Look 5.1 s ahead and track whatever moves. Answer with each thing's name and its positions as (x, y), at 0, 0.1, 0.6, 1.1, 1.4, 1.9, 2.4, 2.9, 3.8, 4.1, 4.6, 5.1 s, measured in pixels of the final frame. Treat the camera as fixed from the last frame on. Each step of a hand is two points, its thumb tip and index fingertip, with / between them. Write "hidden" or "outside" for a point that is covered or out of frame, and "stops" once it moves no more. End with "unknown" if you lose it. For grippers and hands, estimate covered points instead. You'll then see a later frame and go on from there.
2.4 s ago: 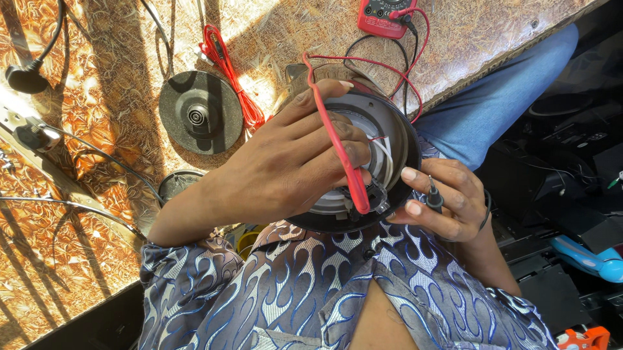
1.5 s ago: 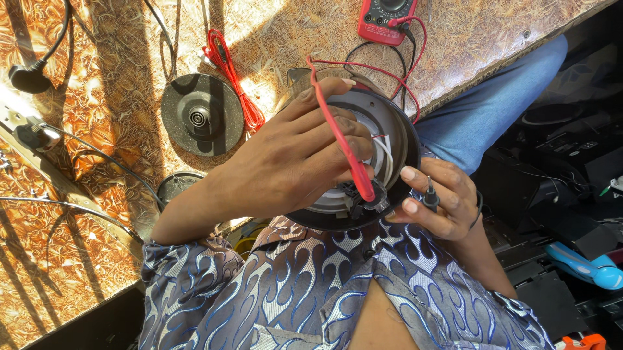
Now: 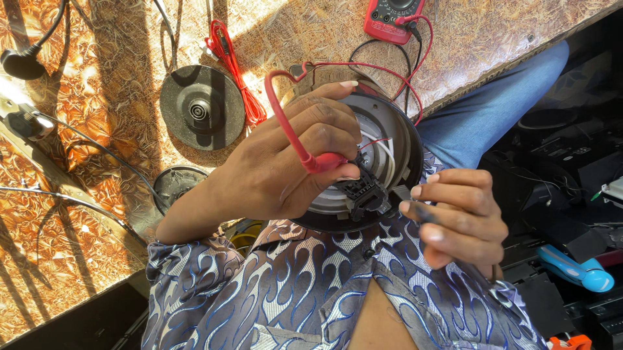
red multimeter probe: (329, 162) (332, 165) (330, 173) (334, 173) (335, 172) (335, 173) (335, 173) (331, 172) (335, 173) stops
black multimeter probe: (426, 216) (421, 233) (415, 232) (417, 232) (417, 232) (414, 232) (415, 232) (416, 194) (421, 221) (412, 235) stops
right hand: (437, 266)/(427, 230) (417, 268)/(397, 218) (394, 241)/(381, 204) (399, 245)/(382, 204) (400, 245)/(383, 204) (394, 241)/(380, 201) (394, 242)/(381, 202) (394, 214)/(402, 210) (421, 251)/(406, 220) (396, 244)/(378, 213) (393, 237)/(376, 210) (385, 234)/(370, 209)

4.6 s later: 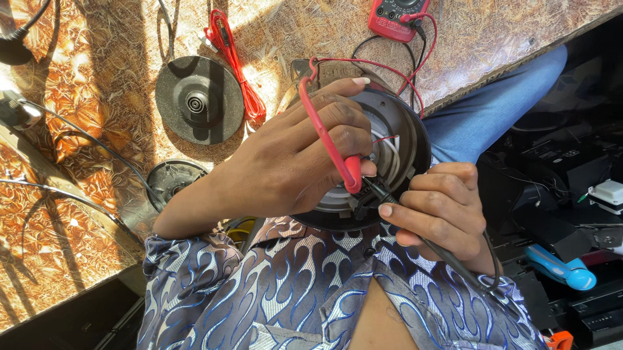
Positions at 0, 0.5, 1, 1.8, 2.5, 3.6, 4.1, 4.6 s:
steel electric kettle with open black base: (363, 146) (363, 146) (365, 145) (368, 142) (368, 144) (365, 139) (365, 139) (362, 130)
red multimeter probe: (352, 173) (352, 174) (354, 176) (354, 177) (355, 176) (359, 183) (360, 184) (347, 187)
black multimeter probe: (421, 235) (418, 236) (421, 237) (421, 197) (429, 211) (417, 197) stops
right hand: (402, 237)/(384, 209) (393, 234)/(378, 208) (398, 235)/(381, 207) (414, 199)/(407, 211) (431, 234)/(424, 229) (410, 198)/(405, 210) (414, 202)/(406, 211) (412, 203)/(404, 212)

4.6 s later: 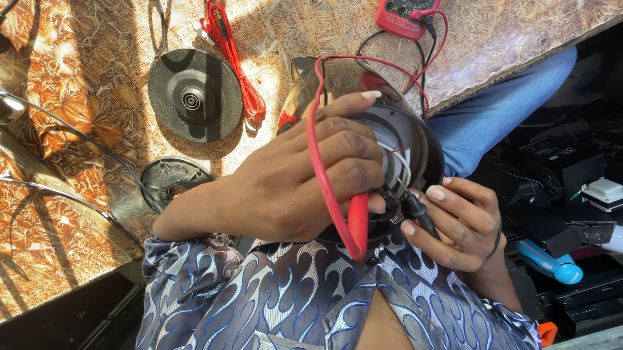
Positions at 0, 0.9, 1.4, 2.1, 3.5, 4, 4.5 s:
steel electric kettle with open black base: (370, 146) (347, 122) (342, 111) (364, 127) (380, 153) stops
red multimeter probe: (358, 220) (308, 217) (308, 209) (341, 220) (390, 262) (394, 248) (342, 239)
black multimeter probe: (421, 214) (412, 211) (431, 213) (443, 243) (465, 254) (471, 257) hidden
left hand: (384, 205)/(381, 181) (344, 191)/(355, 174) (350, 192)/(359, 176) (378, 206)/(376, 185) (394, 206)/(390, 199) (393, 195)/(398, 184) (387, 211)/(374, 186)
right hand: (417, 217)/(409, 227) (416, 215)/(407, 230) (450, 267)/(444, 247) (442, 275)/(411, 225) (464, 280)/(423, 224) (462, 285)/(428, 227) (480, 85)/(464, 93)

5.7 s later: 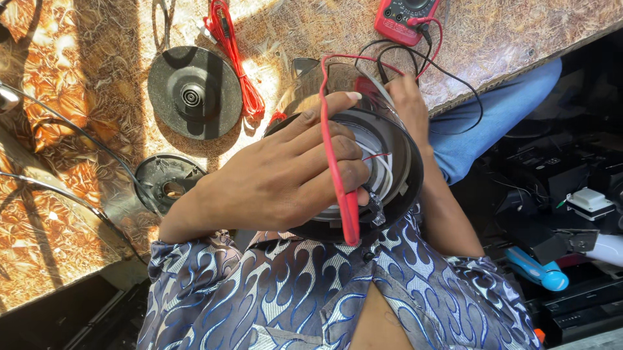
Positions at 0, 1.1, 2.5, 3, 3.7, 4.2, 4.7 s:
steel electric kettle with open black base: (346, 151) (344, 141) (352, 136) (353, 127) (363, 117) (365, 110) (363, 115)
red multimeter probe: (349, 214) (338, 190) (361, 192) (357, 196) (349, 180) (354, 190) (370, 186)
metal tweezers: hidden (444, 236) (439, 223) (432, 261) (468, 237) (458, 238) (448, 256)
left hand: (370, 194)/(364, 173) (361, 205)/(371, 185) (368, 203)/(392, 183) (367, 197)/(386, 180) (378, 188)/(381, 171) (387, 184)/(392, 169) (382, 182)/(395, 170)
right hand: (380, 95)/(385, 94) (398, 211)/(401, 201) (395, 203)/(385, 187) (391, 209)/(380, 200) (438, 220)/(429, 204) (437, 226)/(416, 209) (418, 231)/(410, 209)

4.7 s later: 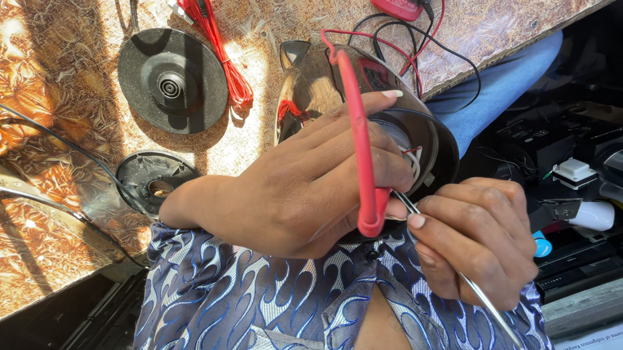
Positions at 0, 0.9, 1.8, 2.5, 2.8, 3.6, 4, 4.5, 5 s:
steel electric kettle with open black base: (365, 126) (340, 129) (373, 130) (374, 130) (367, 129) (362, 119) (367, 116) (371, 120) (359, 119)
red multimeter probe: (376, 209) (371, 217) (348, 236) (327, 236) (328, 232) (323, 245) (325, 246) (319, 243) (316, 241)
metal tweezers: (461, 273) (458, 264) (476, 243) (467, 226) (466, 227) (472, 185) (468, 192) (469, 227) (453, 245)
left hand: (391, 208)/(403, 187) (374, 218)/(390, 189) (389, 235)/(399, 210) (375, 234)/(385, 208) (380, 229)/(381, 204) (368, 235)/(379, 210) (372, 231)/(375, 206) (369, 229)/(377, 205) (371, 227)/(369, 204)
right hand: (428, 248)/(416, 219) (417, 237)/(403, 210) (422, 221)/(411, 203) (419, 218)/(401, 198) (420, 215)/(400, 198) (428, 187)/(400, 181) (425, 195)/(402, 180) (429, 217)/(395, 199) (437, 217)/(380, 212)

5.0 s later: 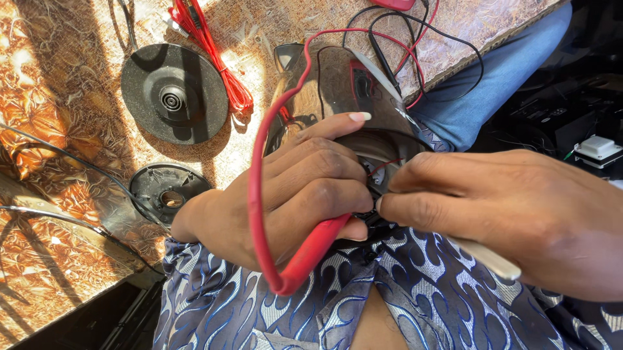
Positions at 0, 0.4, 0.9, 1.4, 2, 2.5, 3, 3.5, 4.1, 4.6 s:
steel electric kettle with open black base: (349, 122) (324, 126) (309, 136) (295, 139) (258, 150) (270, 147) (243, 153) (259, 142) (265, 141) (266, 141)
red multimeter probe: (313, 250) (324, 240) (324, 229) (324, 227) (297, 207) (303, 202) (290, 197) (352, 213) (379, 229) (374, 220)
metal tweezers: (459, 243) (444, 244) (423, 233) (422, 244) (411, 265) (433, 221) (428, 297) (462, 303) (448, 310) (472, 278)
left hand: (368, 233)/(366, 208) (355, 235)/(364, 206) (343, 238)/(364, 205) (320, 246)/(353, 207) (296, 247)/(333, 216) (313, 239)/(334, 216) (275, 248)/(319, 218) (324, 240)/(356, 219) (339, 241)/(370, 226) (340, 237)/(368, 226)
right hand: (441, 215)/(382, 213) (389, 226)/(378, 205) (375, 229)/(357, 191) (367, 240)/(370, 211) (372, 229)/(364, 216) (385, 223)/(366, 189) (369, 252)/(356, 213) (407, 249)/(391, 223) (408, 252)/(401, 238) (416, 232)/(418, 225)

